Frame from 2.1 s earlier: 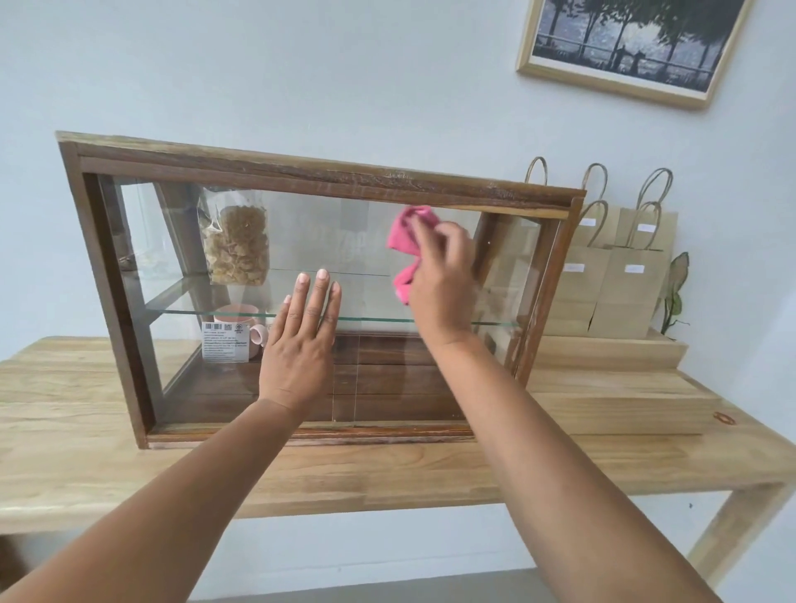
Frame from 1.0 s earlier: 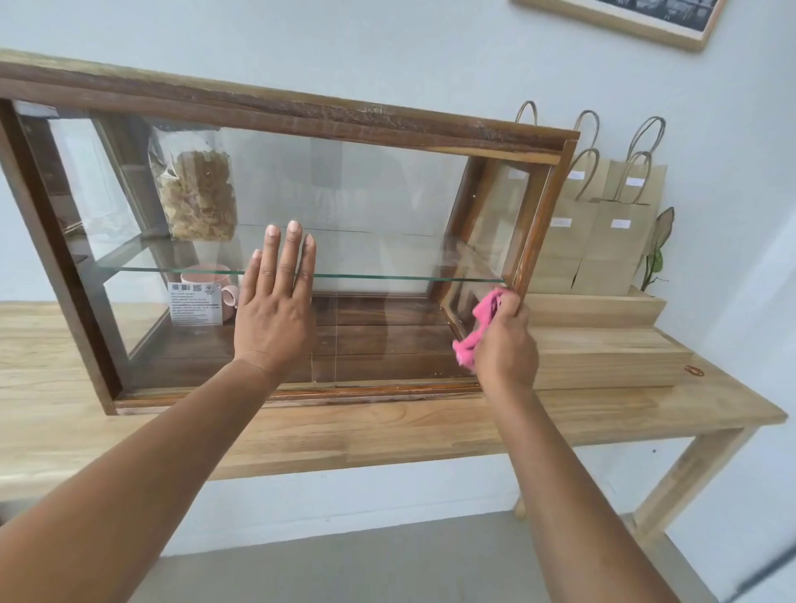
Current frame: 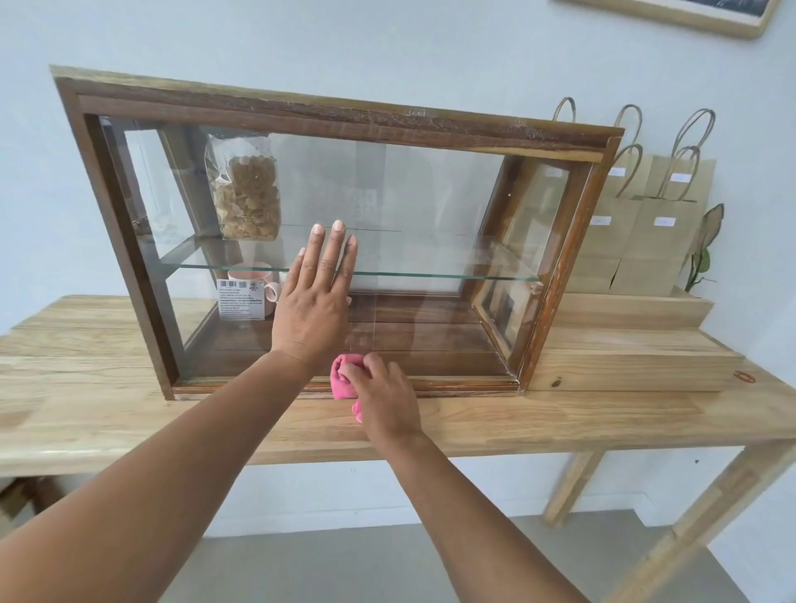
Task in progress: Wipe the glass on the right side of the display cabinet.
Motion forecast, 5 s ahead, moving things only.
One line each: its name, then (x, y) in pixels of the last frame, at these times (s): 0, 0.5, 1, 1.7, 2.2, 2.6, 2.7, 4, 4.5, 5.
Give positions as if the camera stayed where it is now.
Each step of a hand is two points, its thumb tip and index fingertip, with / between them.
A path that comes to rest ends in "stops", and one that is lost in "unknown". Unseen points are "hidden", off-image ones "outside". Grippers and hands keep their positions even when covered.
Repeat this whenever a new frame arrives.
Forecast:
pink cloth: (348, 380) (500, 324) (426, 298) (370, 340) (387, 227) (450, 287) (491, 224) (351, 221) (270, 355) (185, 323)
left hand: (339, 292)/(345, 235) (341, 294)/(344, 236) (344, 296)/(346, 236) (332, 296)/(346, 238) (301, 275)/(276, 212) (298, 275)/(274, 217) (299, 274)/(274, 216) (238, 284)/(203, 211) (138, 268)/(119, 217) (127, 268)/(117, 217)
right hand: (363, 409)/(350, 371) (503, 317)/(507, 303) (425, 316)/(440, 279) (371, 358)/(357, 348) (386, 247)/(386, 229) (465, 293)/(462, 264) (495, 233)/(510, 198) (361, 230)/(361, 189) (303, 356)/(266, 345) (236, 340)/(182, 315)

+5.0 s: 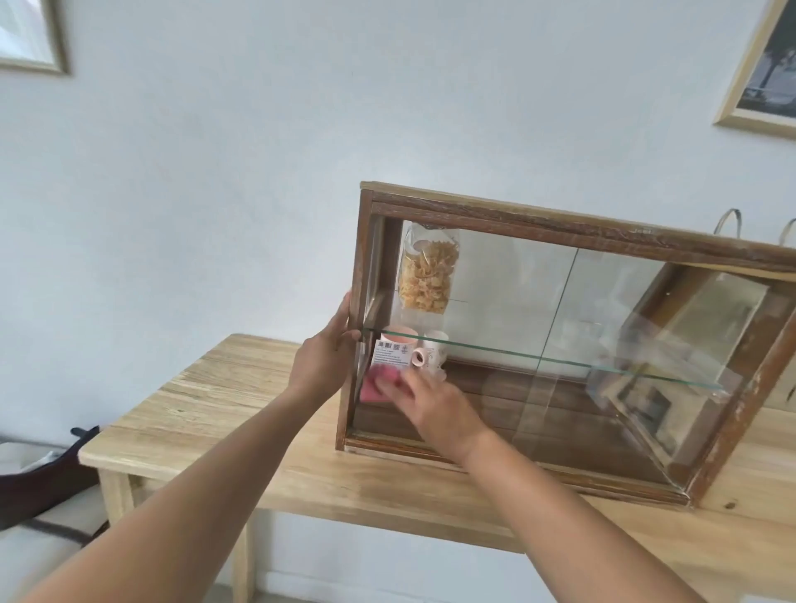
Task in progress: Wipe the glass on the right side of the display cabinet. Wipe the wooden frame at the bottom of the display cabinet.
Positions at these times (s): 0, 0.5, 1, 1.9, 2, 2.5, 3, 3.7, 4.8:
pink cloth: (379, 383) (404, 249) (368, 432) (452, 456) (495, 463) (653, 483) (504, 464) (549, 405) (656, 491)
left hand: (349, 330)/(353, 288) (344, 329)/(358, 299) (348, 396)/(358, 378) (354, 445)/(321, 400) (373, 459)/(352, 408) (445, 467)/(459, 451) (449, 464)/(455, 446) stops
right hand: (416, 405)/(382, 377) (421, 271)/(414, 232) (377, 453)/(357, 437) (451, 486)/(429, 449) (492, 498)/(471, 454) (673, 493)/(678, 467) (510, 472)/(522, 461) (564, 404)/(553, 400) (679, 501)/(664, 477)

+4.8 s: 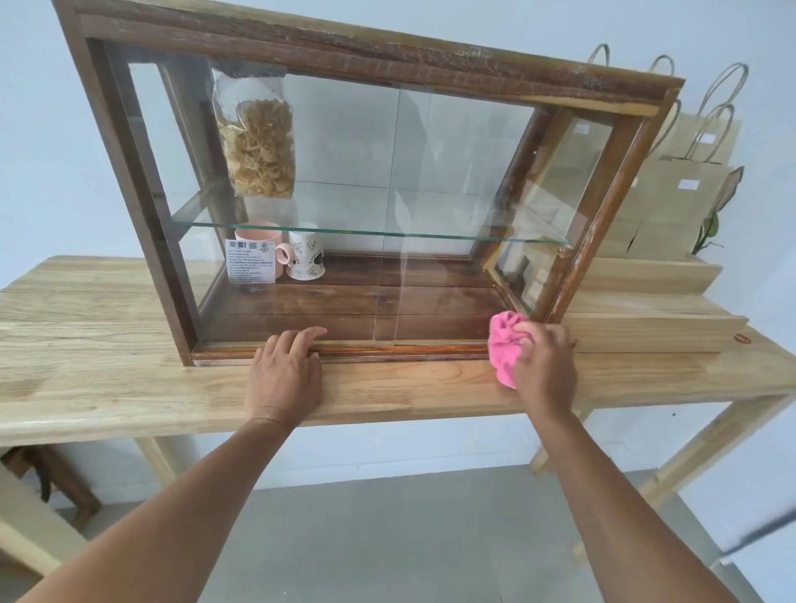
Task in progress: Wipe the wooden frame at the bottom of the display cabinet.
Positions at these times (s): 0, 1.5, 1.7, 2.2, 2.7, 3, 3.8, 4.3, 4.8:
pink cloth: (507, 346) (285, 343) (235, 346) (248, 373) (550, 363) (409, 381) (277, 398) (312, 370) (363, 371)
left hand: (308, 359)/(317, 335) (170, 379)/(169, 341) (161, 384)/(161, 341) (196, 396)/(203, 371) (348, 379)/(357, 377) (358, 379)/(367, 378) (142, 383)/(134, 362) (95, 382)/(96, 356) (98, 381)/(100, 354)
right hand: (525, 351)/(515, 333) (276, 359)/(287, 351) (242, 370)/(236, 346) (252, 399)/(250, 373) (542, 378)/(550, 362) (406, 415)/(404, 388) (275, 435)/(274, 400) (285, 395)/(307, 372) (346, 393)/(362, 371)

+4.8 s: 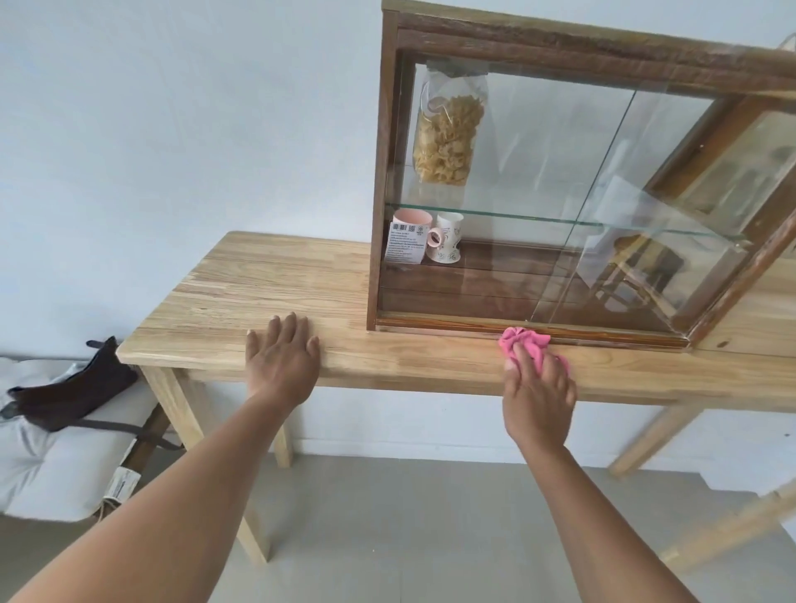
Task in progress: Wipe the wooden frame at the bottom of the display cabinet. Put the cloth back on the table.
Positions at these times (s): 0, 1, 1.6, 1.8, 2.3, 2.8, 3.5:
pink cloth: (527, 348) (366, 351) (330, 317) (308, 330) (255, 313) (223, 316) (212, 334)
left hand: (310, 336)/(301, 314) (298, 345)/(289, 321) (302, 305)/(320, 317) (292, 308)/(286, 307) (244, 265)/(241, 270) (172, 247)/(189, 265) (174, 293)/(178, 265)
right hand: (514, 366)/(522, 349) (374, 401)/(358, 358) (341, 312)/(330, 314) (332, 305)/(319, 324) (288, 303)/(292, 306) (273, 265)/(269, 278) (244, 293)/(245, 269)

